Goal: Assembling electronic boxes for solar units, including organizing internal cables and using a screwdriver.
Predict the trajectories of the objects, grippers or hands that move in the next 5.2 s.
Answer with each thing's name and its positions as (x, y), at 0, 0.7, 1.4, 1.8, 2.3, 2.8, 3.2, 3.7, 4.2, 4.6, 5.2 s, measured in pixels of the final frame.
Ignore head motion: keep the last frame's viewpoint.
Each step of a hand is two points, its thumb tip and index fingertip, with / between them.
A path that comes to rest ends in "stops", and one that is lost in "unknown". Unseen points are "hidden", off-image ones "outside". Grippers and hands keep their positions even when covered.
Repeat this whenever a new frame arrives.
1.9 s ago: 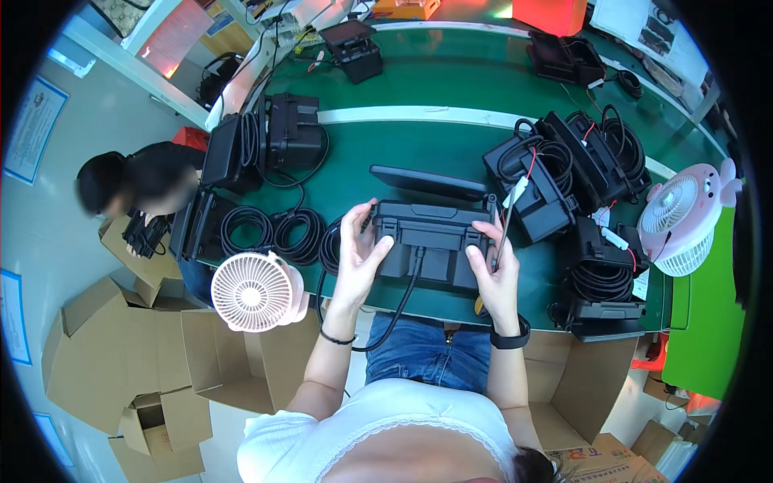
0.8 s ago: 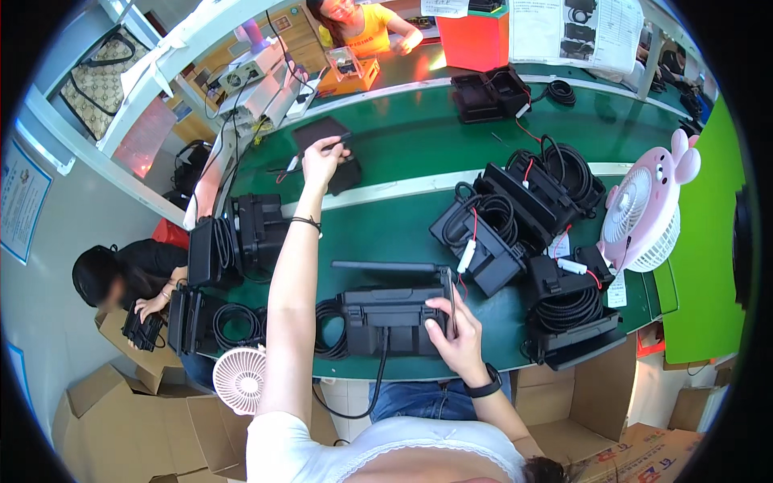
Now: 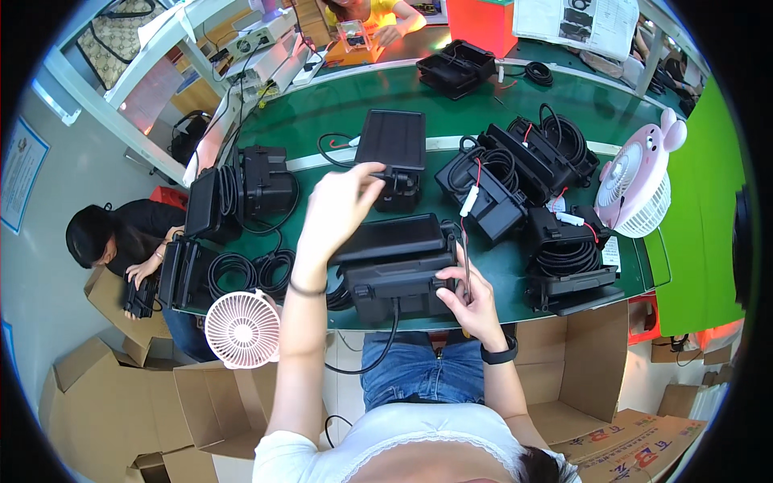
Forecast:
black box with solar panel lid: (396, 272) (391, 279) (393, 287) (391, 277) (393, 269) (392, 263) (392, 263) (393, 264) (392, 263) (393, 257) (393, 256)
yellow-handled screwdriver: (466, 278) (486, 288) (489, 285) (499, 278) (442, 309) (436, 307) (436, 308) (436, 308) (435, 307) (442, 309) (432, 309)
left hand: (377, 187)/(379, 171) (353, 310)/(333, 259) (359, 317)/(329, 258) (340, 280)/(327, 262) (371, 294)/(324, 261) (361, 283)/(318, 259) (361, 283)/(317, 260) (362, 284)/(317, 259) (367, 289)/(318, 259) (375, 292)/(320, 260) (374, 291)/(319, 259)
right hand: (440, 291)/(441, 273) (468, 275)/(468, 262) (471, 272)/(470, 264) (493, 278)/(488, 268) (452, 319)/(451, 311) (446, 315)/(447, 308) (444, 317)/(446, 311) (445, 318)/(446, 311) (443, 316)/(442, 311) (451, 318)/(448, 311) (441, 321)/(444, 310)

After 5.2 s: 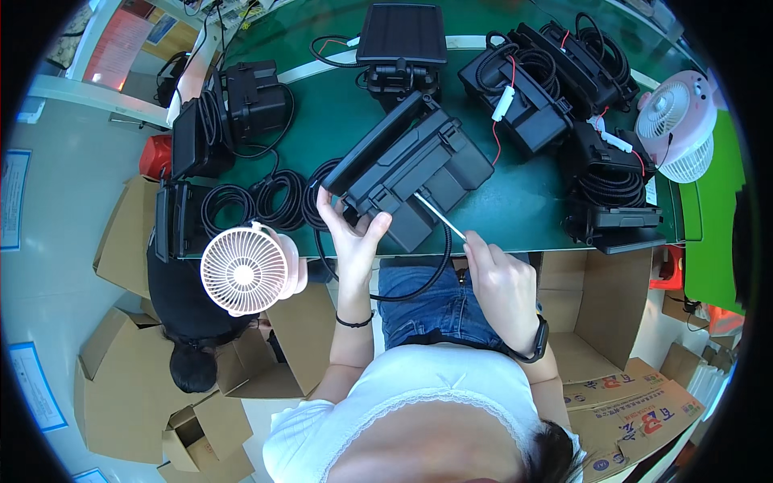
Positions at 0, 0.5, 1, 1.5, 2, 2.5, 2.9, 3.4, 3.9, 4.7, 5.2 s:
black box with solar panel lid: (411, 170) (412, 172) (417, 177) (467, 206) (465, 203) (478, 191) (460, 192) (452, 199) (116, 321) (150, 257) (193, 221)
yellow-handled screwdriver: (460, 235) (459, 240) (463, 242) (537, 212) (534, 207) (536, 197) (535, 211) (533, 233) (512, 231) (476, 210) (485, 208)
coiled black cable: (319, 191) (319, 191) (319, 191) (319, 191) (320, 199) (449, 224) (434, 211) (412, 218) (110, 392) (137, 278) (163, 243)
left hand: (390, 214)/(322, 180) (396, 221)/(323, 187) (401, 236)/(333, 188) (428, 279)/(397, 252) (329, 233)/(303, 220) (454, 288)/(459, 247) (443, 273)/(395, 214) (448, 278)/(374, 256) (173, 328)/(138, 403) (187, 265)/(148, 297) (207, 248)/(166, 259)
right hand: (471, 250)/(475, 237) (466, 254)/(470, 243) (476, 255)/(472, 254) (498, 211)/(537, 161) (495, 212)/(531, 163) (521, 194)/(525, 161) (512, 203)/(529, 161) (488, 243)/(533, 164) (481, 226)/(489, 163) (447, 212)/(447, 178) (459, 203)/(459, 179)

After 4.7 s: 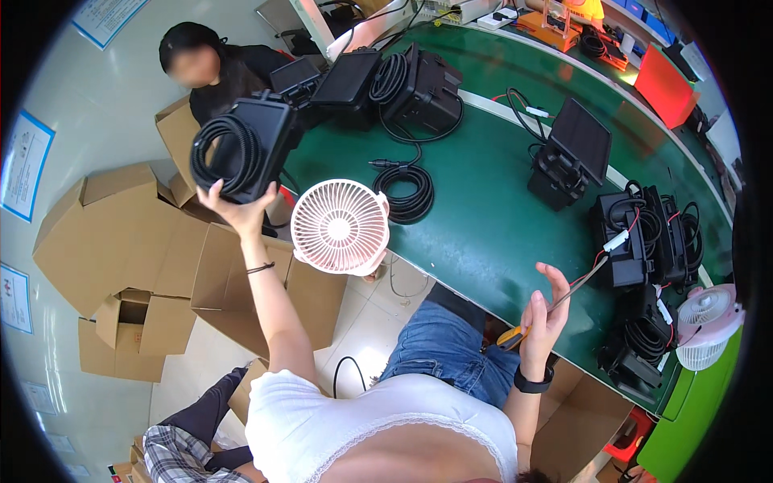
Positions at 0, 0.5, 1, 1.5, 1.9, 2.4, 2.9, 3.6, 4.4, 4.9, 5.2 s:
black box with solar panel lid: (251, 147) (305, 149) (313, 153) stops
black box with solar panel lid: (570, 153) (570, 153) (570, 153) (570, 153) (570, 153) (563, 170) (511, 217) (550, 255) (524, 254) (532, 256) (535, 239)
yellow-handled screwdriver: (556, 303) (559, 305) (555, 306) (559, 295) (583, 257) (539, 218) (574, 322) (582, 340) (571, 322) stops
coiled black cable: (225, 155) (264, 145) (282, 139) (276, 143) (283, 140) stops
left hand: (272, 180)/(217, 179) (296, 179)/(250, 159) (274, 157)/(254, 145) (249, 158)/(249, 145) (196, 199)/(197, 183) (487, 271)/(477, 229) (499, 275)/(449, 207) (491, 253)/(518, 240) (484, 158)/(487, 164) (497, 285)/(514, 280) (523, 201)/(542, 206)
right hand: (536, 291)/(549, 267) (545, 291)/(553, 273) (541, 290)/(546, 276) (541, 284)/(548, 269) (571, 234)/(577, 220) (520, 225)/(526, 202) (550, 310)/(542, 304) (594, 329)/(591, 308) (559, 310)/(571, 287) (545, 309)/(572, 284) (549, 305)/(578, 279)

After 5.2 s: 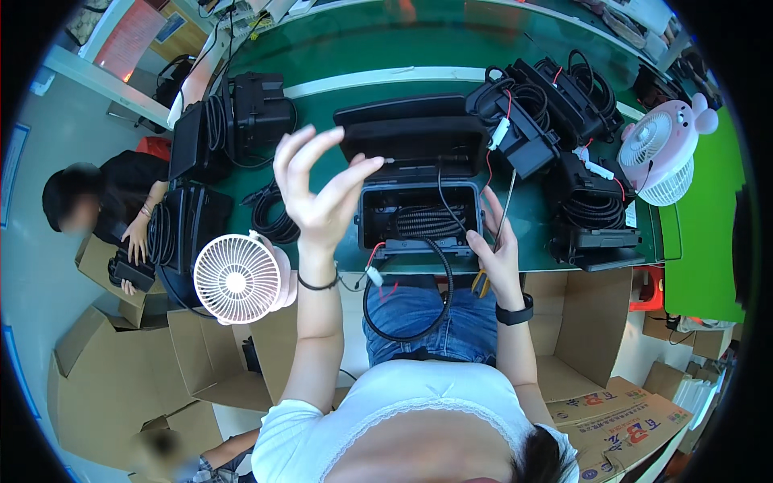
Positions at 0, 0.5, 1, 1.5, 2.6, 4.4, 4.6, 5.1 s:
yellow-handled screwdriver: (496, 238) (496, 238) (498, 237) (499, 235) (511, 231) (479, 196) (478, 195) (489, 200)
coiled black cable: (425, 222) (427, 217) (330, 200) (334, 232) stops
left hand: (363, 162)/(375, 157) (422, 244)/(417, 206) (332, 241)/(346, 238) (383, 287)/(361, 261) (442, 257)/(442, 209) (381, 227)/(358, 209) (382, 230)/(362, 204) (377, 219)/(361, 213)
right hand: (468, 233)/(486, 190) (468, 233)/(485, 193) (470, 234)/(486, 194) (472, 231)/(487, 193) (481, 223)/(489, 194) (448, 225)/(469, 182) (449, 225)/(470, 181) (460, 219)/(481, 188)

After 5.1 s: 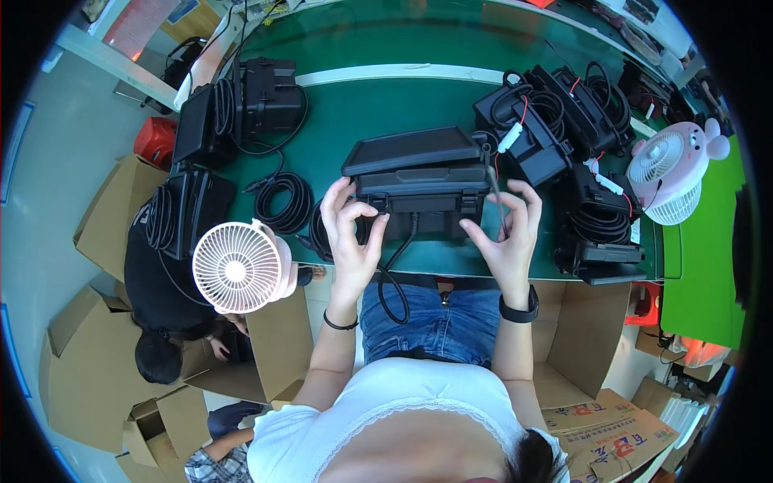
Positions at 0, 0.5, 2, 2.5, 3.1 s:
black box with solar panel lid: (419, 182) (418, 181) (417, 172) (417, 147) (397, 147)
yellow-handled screwdriver: (499, 205) (505, 226) (497, 200) (497, 199) (446, 198)
left hand: (383, 216)/(369, 208) (381, 215)/(368, 207) (398, 202)/(342, 151) (423, 162)/(410, 103) (366, 149)/(346, 122)
right hand: (468, 222)/(492, 192) (464, 228)/(469, 208) (463, 189)/(485, 162) (505, 208)/(490, 194) (448, 205)/(449, 192)

